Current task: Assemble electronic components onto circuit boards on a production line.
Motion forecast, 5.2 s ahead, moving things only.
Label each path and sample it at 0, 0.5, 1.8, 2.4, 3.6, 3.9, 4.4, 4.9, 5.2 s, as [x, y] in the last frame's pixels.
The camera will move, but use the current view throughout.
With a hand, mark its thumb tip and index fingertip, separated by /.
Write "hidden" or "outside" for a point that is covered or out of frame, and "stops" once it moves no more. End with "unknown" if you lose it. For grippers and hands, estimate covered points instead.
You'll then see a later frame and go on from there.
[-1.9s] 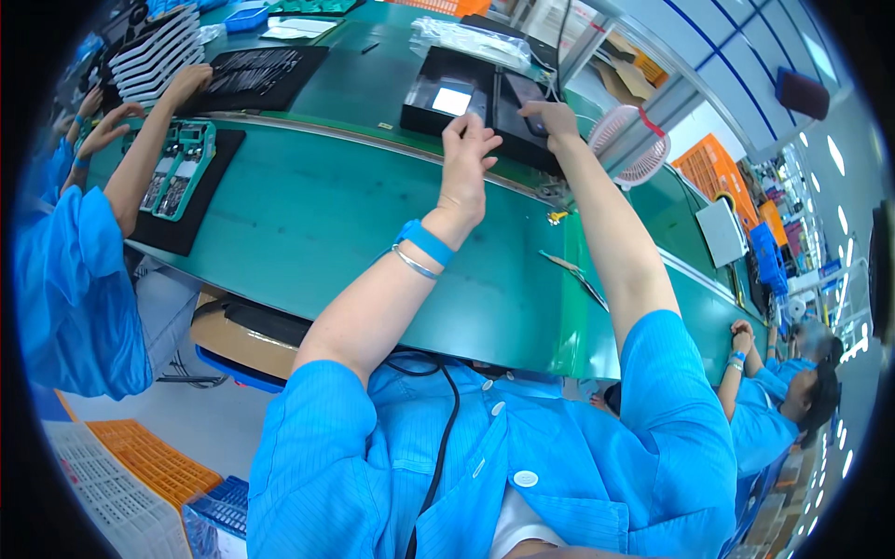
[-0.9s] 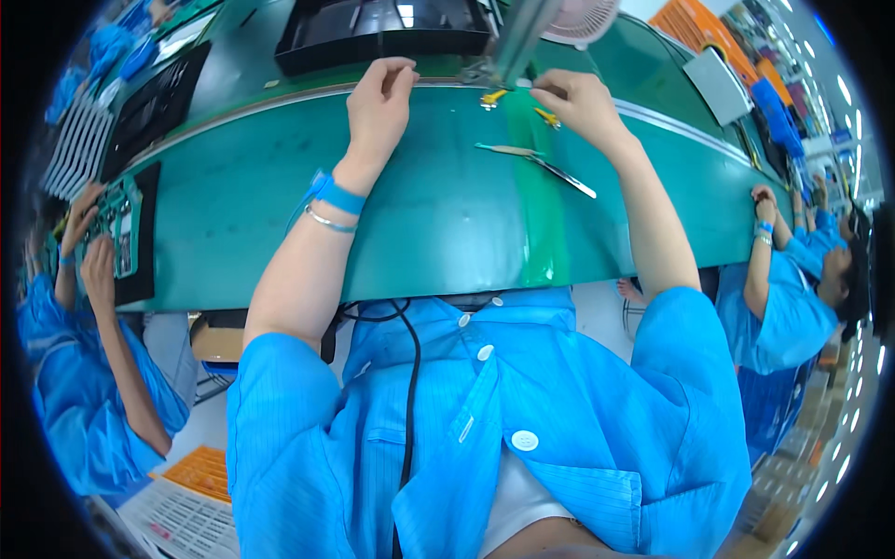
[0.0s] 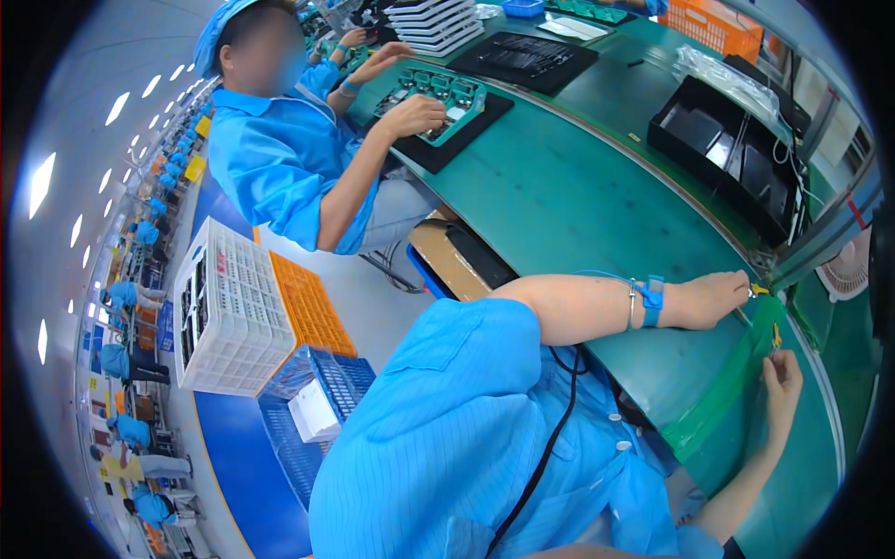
metal tweezers: [776, 363] [786, 355] [703, 294] [717, 255] [694, 152] [688, 141] [677, 143] stops
green-tipped wooden stick: [743, 324] [743, 320] [475, 208] [455, 247] [651, 125] [656, 115] [647, 127] stops
black tray of four green circuit board housings: [442, 110] [442, 110] [580, 229] [597, 259] [625, 216] stops
left hand: [723, 313]/[739, 308] [732, 322]/[737, 318] [486, 213]/[479, 202] [487, 270]/[510, 236] [645, 126]/[654, 122] [646, 127]/[655, 121] [639, 125]/[640, 125] stops
right hand: [768, 362]/[771, 368] [797, 348]/[787, 347] [680, 300]/[668, 299] [684, 257]/[687, 261] [705, 163]/[713, 165] [693, 144]/[706, 144] [682, 144]/[699, 147] stops

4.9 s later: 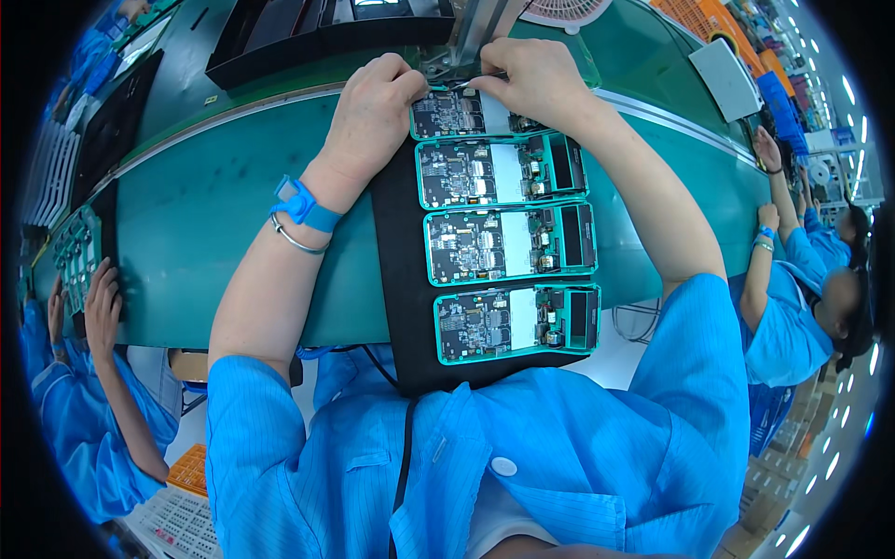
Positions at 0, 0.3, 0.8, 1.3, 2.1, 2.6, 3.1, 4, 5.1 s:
metal tweezers: [466, 85] [466, 83] [467, 82] [468, 80] [492, 117] [476, 132] [474, 133] [475, 132] [501, 156]
green-tipped wooden stick: [434, 89] [435, 88] [436, 87] [436, 86] [437, 134] [444, 141] [444, 143] [445, 141] [444, 181]
right hand: [475, 83]/[499, 75] [476, 80]/[498, 72] [478, 78]/[500, 68] [477, 78]/[499, 67] [495, 121]/[519, 109] [492, 131]/[513, 120] [488, 132]/[509, 120] [485, 130]/[509, 118] [505, 162]/[529, 147]

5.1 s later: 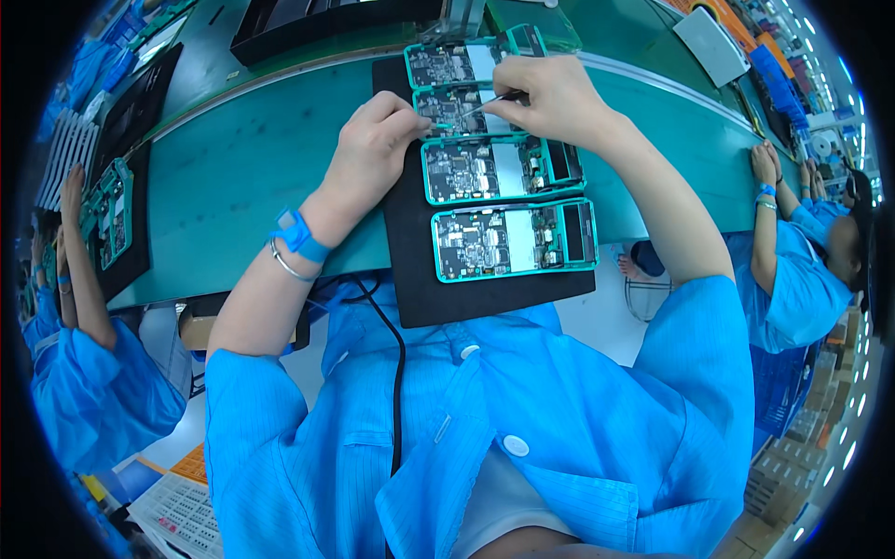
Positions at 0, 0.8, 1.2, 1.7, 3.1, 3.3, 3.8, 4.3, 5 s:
metal tweezers: [487, 103] [478, 140] [478, 140] [477, 142] [496, 203] [495, 204] [488, 210] [487, 215] [587, 126]
green-tipped wooden stick: [438, 126] [451, 149] [451, 148] [452, 148] [463, 216] [463, 216] [462, 215] [463, 218] [387, 195]
left hand: [422, 132]/[424, 126] [425, 158]/[434, 151] [424, 158]/[435, 151] [425, 156]/[437, 149] [428, 225]/[447, 217] [429, 226]/[445, 219] [431, 225]/[446, 217] [429, 227]/[448, 218] [388, 203]/[391, 175]
right hand: [490, 107]/[511, 95] [490, 141]/[509, 129] [492, 140]/[506, 126] [488, 141]/[508, 126] [506, 209]/[518, 193] [507, 209]/[515, 191] [506, 216]/[514, 198] [505, 217]/[513, 199] [572, 149]/[574, 135]

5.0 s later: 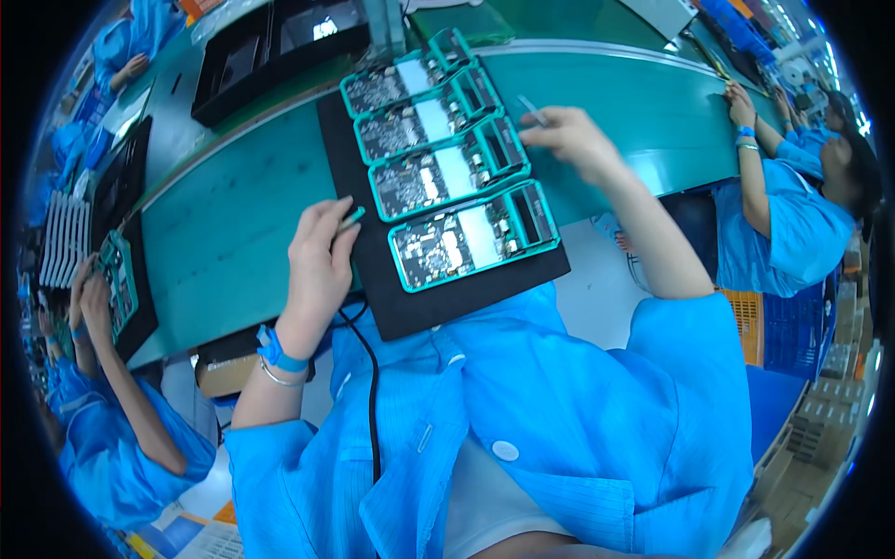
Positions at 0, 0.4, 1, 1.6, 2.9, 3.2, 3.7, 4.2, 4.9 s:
metal tweezers: [533, 110] [530, 78] [524, 24] [245, 192] [171, 316] [145, 279] [166, 308] [128, 256] [106, 254]
green-tipped wooden stick: [350, 221] [359, 231] [325, 263] [302, 286] [133, 371] [133, 394] [147, 375] [102, 277] [112, 254]
black tray of four green circuit board housings: [438, 161] [457, 164] [496, 134] [630, 129] stops
black tray of four green circuit board housings: [122, 286] [122, 286] [122, 286] [122, 286] [147, 345] [151, 353] [156, 335] stops
left hand: [352, 229]/[349, 202] [359, 246]/[360, 206] [297, 283]/[296, 259] [299, 290]/[298, 270] [139, 373]/[133, 365] [140, 393]/[136, 369] [150, 379]/[138, 348] [107, 288]/[102, 272] [114, 263]/[111, 253]
right hand: [522, 137]/[524, 122] [529, 121]/[528, 117] [515, 42]/[535, 56] [233, 201]/[244, 208] [153, 314]/[168, 318] [144, 299]/[152, 297] [167, 315]/[171, 310] [125, 274]/[138, 246] [107, 260]/[109, 251]

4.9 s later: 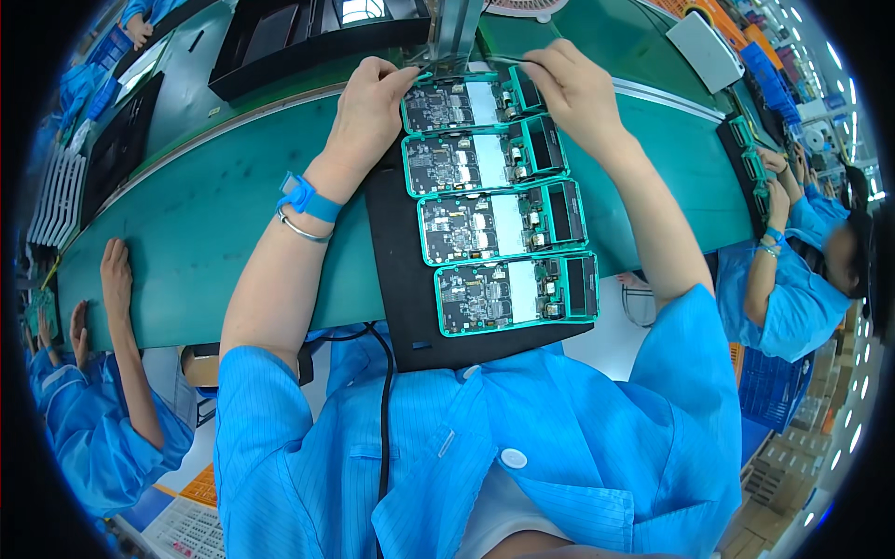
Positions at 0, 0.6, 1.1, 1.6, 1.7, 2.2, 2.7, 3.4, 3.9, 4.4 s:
metal tweezers: [512, 60] [456, 76] [455, 77] [452, 78] [454, 77] [456, 100] [455, 127] stops
green-tipped wooden stick: [421, 70] [425, 85] [425, 86] [425, 85] [426, 85] [418, 114] [428, 135] stops
left hand: [407, 85]/[411, 69] [407, 89]/[410, 85] [404, 91]/[410, 89] [406, 90]/[411, 87] [406, 90]/[410, 87] [401, 119]/[406, 112] [404, 142]/[413, 137] stops
right hand: [528, 68]/[530, 62] [464, 74]/[480, 64] [461, 74]/[481, 63] [460, 76]/[480, 63] [460, 76]/[478, 64] [468, 96]/[491, 82] [466, 124]/[486, 107] stops

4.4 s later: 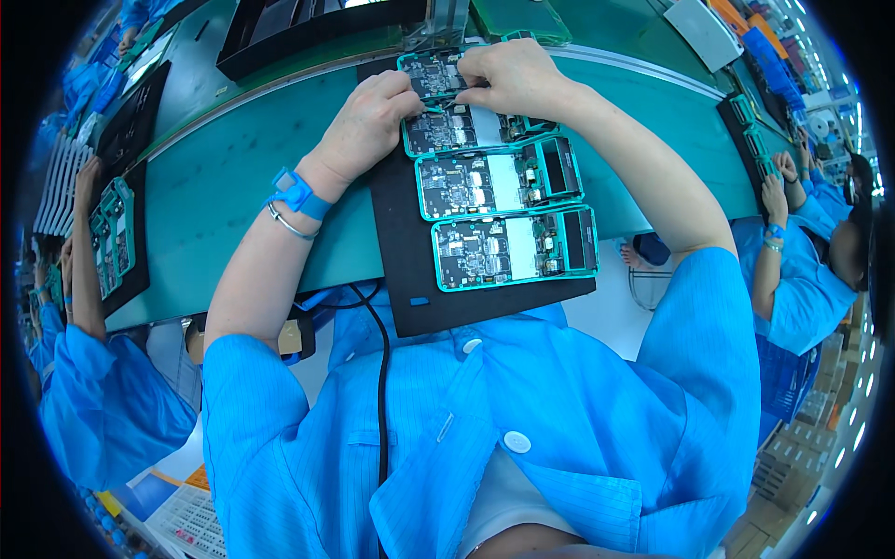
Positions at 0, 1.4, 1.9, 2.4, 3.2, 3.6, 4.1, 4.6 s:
metal tweezers: [453, 101] [469, 153] [470, 153] [472, 156] [491, 214] stops
green-tipped wooden stick: [431, 108] [444, 164] [446, 161] [452, 172] [467, 222] [464, 223] [465, 224] [467, 233]
left hand: [405, 113]/[413, 112] [419, 172]/[431, 166] [420, 172]/[431, 164] [423, 183]/[434, 176] [435, 234]/[450, 224] [434, 236]/[449, 225] [435, 240]/[449, 227] [436, 243]/[455, 235]
right hand: [461, 97]/[483, 84] [483, 149]/[499, 134] [485, 151]/[495, 136] [487, 153]/[504, 140] [509, 211]/[526, 195] [506, 212]/[515, 195] stops

